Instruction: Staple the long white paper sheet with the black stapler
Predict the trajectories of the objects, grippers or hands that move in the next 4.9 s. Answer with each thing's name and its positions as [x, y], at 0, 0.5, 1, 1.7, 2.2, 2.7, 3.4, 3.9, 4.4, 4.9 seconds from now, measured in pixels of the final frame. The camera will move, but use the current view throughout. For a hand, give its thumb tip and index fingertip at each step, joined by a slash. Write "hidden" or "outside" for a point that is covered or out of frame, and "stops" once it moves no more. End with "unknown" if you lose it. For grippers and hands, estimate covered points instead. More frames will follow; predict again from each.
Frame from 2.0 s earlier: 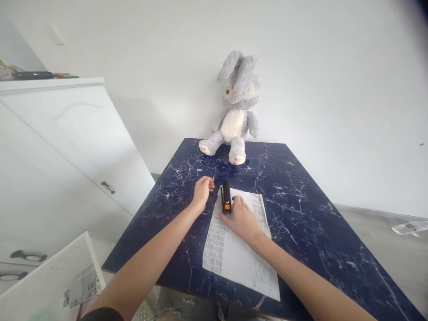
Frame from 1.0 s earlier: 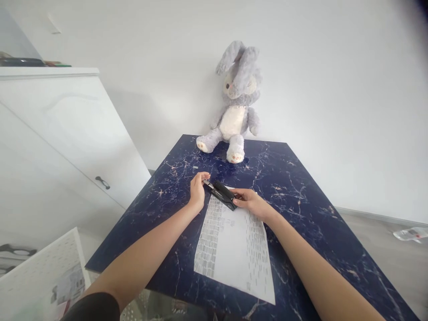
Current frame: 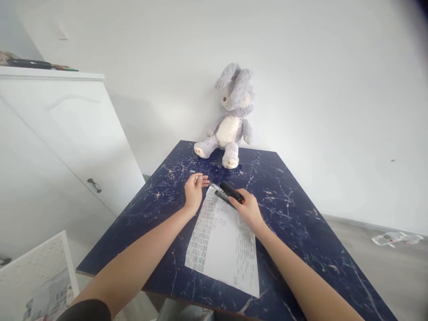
black stapler with orange button: [229, 193] [230, 206] [224, 202] [224, 202] [222, 201] [228, 198] stops
small silver staple strip: [193, 172] [192, 172] [191, 173] [191, 173] [190, 174] [210, 191] hidden hidden hidden hidden
left hand: [203, 174]/[203, 175] [229, 203]/[224, 207] [192, 174]/[192, 170] [191, 178]/[194, 180] [196, 175]/[193, 171] [217, 196]/[215, 194] stops
right hand: [230, 198]/[229, 196] [231, 203]/[225, 196] [272, 188]/[271, 186] [237, 192]/[233, 190] [224, 207]/[221, 197] [230, 204]/[228, 198] stops

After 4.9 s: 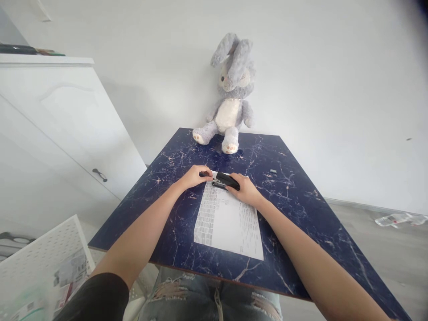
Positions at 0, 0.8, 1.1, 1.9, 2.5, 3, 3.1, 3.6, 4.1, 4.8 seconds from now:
black stapler with orange button: [227, 182] [226, 184] [228, 183] [257, 183] [243, 186] [240, 185] [238, 185] [233, 186] [260, 175] [240, 186]
long white printed paper sheet: [228, 216] [228, 216] [228, 216] [217, 206] [216, 206] [215, 206] [215, 205] [215, 206] [216, 208] [243, 226]
left hand: [214, 179]/[212, 178] [211, 184]/[213, 178] [218, 182]/[218, 177] [229, 197]/[236, 183] [230, 203]/[240, 194] [229, 202]/[240, 195] [229, 202]/[239, 195] [228, 202]/[238, 196] [227, 205]/[238, 194] [199, 160]/[197, 170]
right hand: [229, 187]/[227, 181] [228, 188]/[227, 183] [227, 188]/[228, 182] [255, 188]/[255, 185] [242, 191]/[242, 187] [239, 172]/[240, 182] [238, 174]/[239, 183] [234, 178]/[237, 183] [257, 178]/[261, 177] [243, 191]/[244, 189]

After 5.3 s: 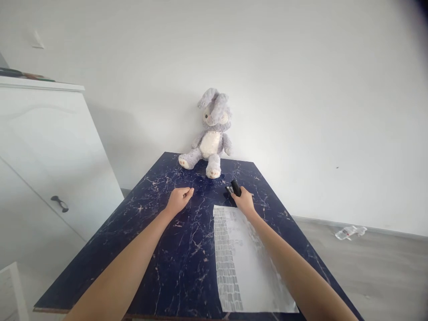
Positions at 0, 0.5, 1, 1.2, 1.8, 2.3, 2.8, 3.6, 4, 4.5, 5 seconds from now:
black stapler with orange button: [235, 190] [242, 216] [243, 222] [242, 221] [244, 222] [203, 219] [166, 212] [168, 211] [167, 211] [167, 212] [186, 213]
long white printed paper sheet: [246, 259] [245, 262] [246, 262] [246, 262] [241, 256] [198, 258] [163, 251] [161, 247] [161, 248] [161, 248] [182, 250]
left hand: [193, 190]/[189, 200] [194, 191]/[191, 200] [195, 191]/[191, 200] [194, 189]/[191, 199] [172, 178]/[172, 189] [144, 184]/[139, 197] [117, 187]/[122, 194] [140, 181]/[137, 193] stops
right hand: [233, 194]/[236, 194] [241, 221]/[246, 221] [241, 223]/[244, 218] [241, 230]/[241, 216] [238, 197]/[243, 192] [193, 192]/[198, 188] [162, 187]/[157, 181] [172, 201]/[165, 203] [172, 187]/[168, 182] [169, 192]/[163, 193] [188, 196]/[184, 199]

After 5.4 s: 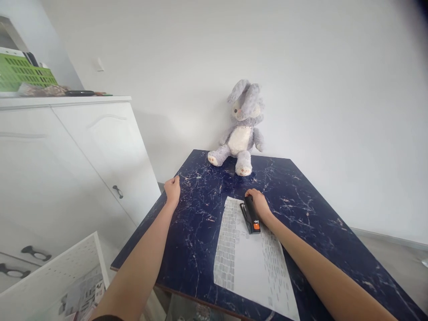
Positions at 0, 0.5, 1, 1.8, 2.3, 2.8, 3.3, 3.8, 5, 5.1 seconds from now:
black stapler with orange button: [251, 215] [250, 214] [251, 214] [242, 219] stops
long white printed paper sheet: [250, 254] [249, 253] [250, 254] [243, 255] [240, 255] stops
left hand: [178, 177]/[174, 186] [182, 176]/[178, 186] [184, 176]/[179, 186] [187, 177]/[182, 188] [186, 177]/[181, 188] [186, 176]/[188, 188] [205, 185]/[204, 192] [198, 184]/[199, 185] [188, 179]/[190, 181] [189, 180]/[190, 181]
right hand: [251, 200]/[246, 200] [251, 200]/[246, 199] [250, 200]/[246, 200] [240, 202]/[236, 203] [238, 200]/[235, 202] [239, 198]/[238, 200] [239, 199]/[238, 200] [240, 197]/[239, 198] stops

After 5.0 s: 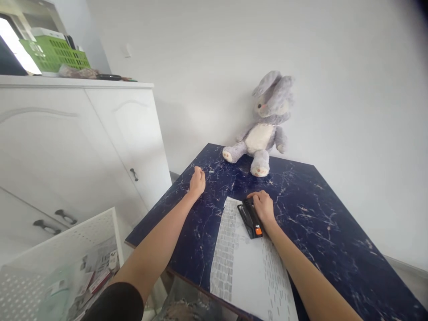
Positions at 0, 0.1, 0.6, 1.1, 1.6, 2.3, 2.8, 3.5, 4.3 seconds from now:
black stapler with orange button: [251, 218] [250, 219] [250, 217] [250, 217] [250, 217] [250, 219] [264, 211] [295, 208] [266, 218]
long white printed paper sheet: [247, 259] [247, 259] [247, 259] [247, 259] [247, 259] [247, 259] [247, 259] [255, 252] [247, 253]
left hand: [201, 171]/[202, 173] [201, 172]/[202, 174] [210, 174]/[208, 178] [232, 196]/[230, 197] [227, 196]/[229, 199] [226, 198]/[226, 199] [236, 203]/[237, 200] [263, 234]/[258, 210] [239, 197]/[246, 200]
right hand: [255, 196]/[247, 199] [256, 196]/[247, 199] [255, 197]/[249, 198] [255, 197]/[250, 196] [254, 197]/[250, 197] [259, 193]/[254, 194] [268, 208]/[268, 204] [305, 205]/[298, 202] [269, 212]/[267, 208]

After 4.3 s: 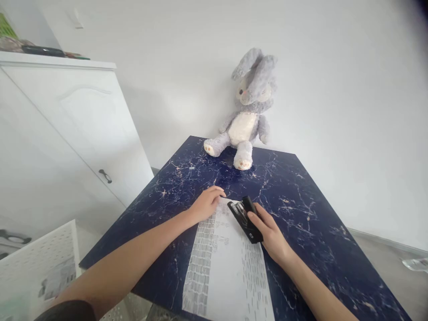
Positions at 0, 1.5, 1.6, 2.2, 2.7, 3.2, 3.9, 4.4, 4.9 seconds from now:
black stapler with orange button: [246, 219] [217, 220] [221, 221] [261, 231] [260, 230] [239, 223] [235, 215] [241, 223] [245, 223]
long white printed paper sheet: [226, 261] [213, 254] [218, 255] [258, 266] [257, 264] [245, 256] [239, 248] [242, 253] [244, 250]
left hand: [219, 197]/[227, 199] [168, 165]/[164, 175] [168, 165]/[164, 175] [176, 168]/[169, 175] [178, 168]/[171, 175] [227, 207]/[235, 205] stops
right hand: [250, 213]/[248, 207] [192, 179]/[190, 172] [196, 179]/[194, 173] [248, 185]/[244, 177] [272, 195]/[268, 185] [238, 204]/[229, 198] [241, 231]/[243, 229] [273, 185]/[265, 180] [194, 181]/[194, 182]

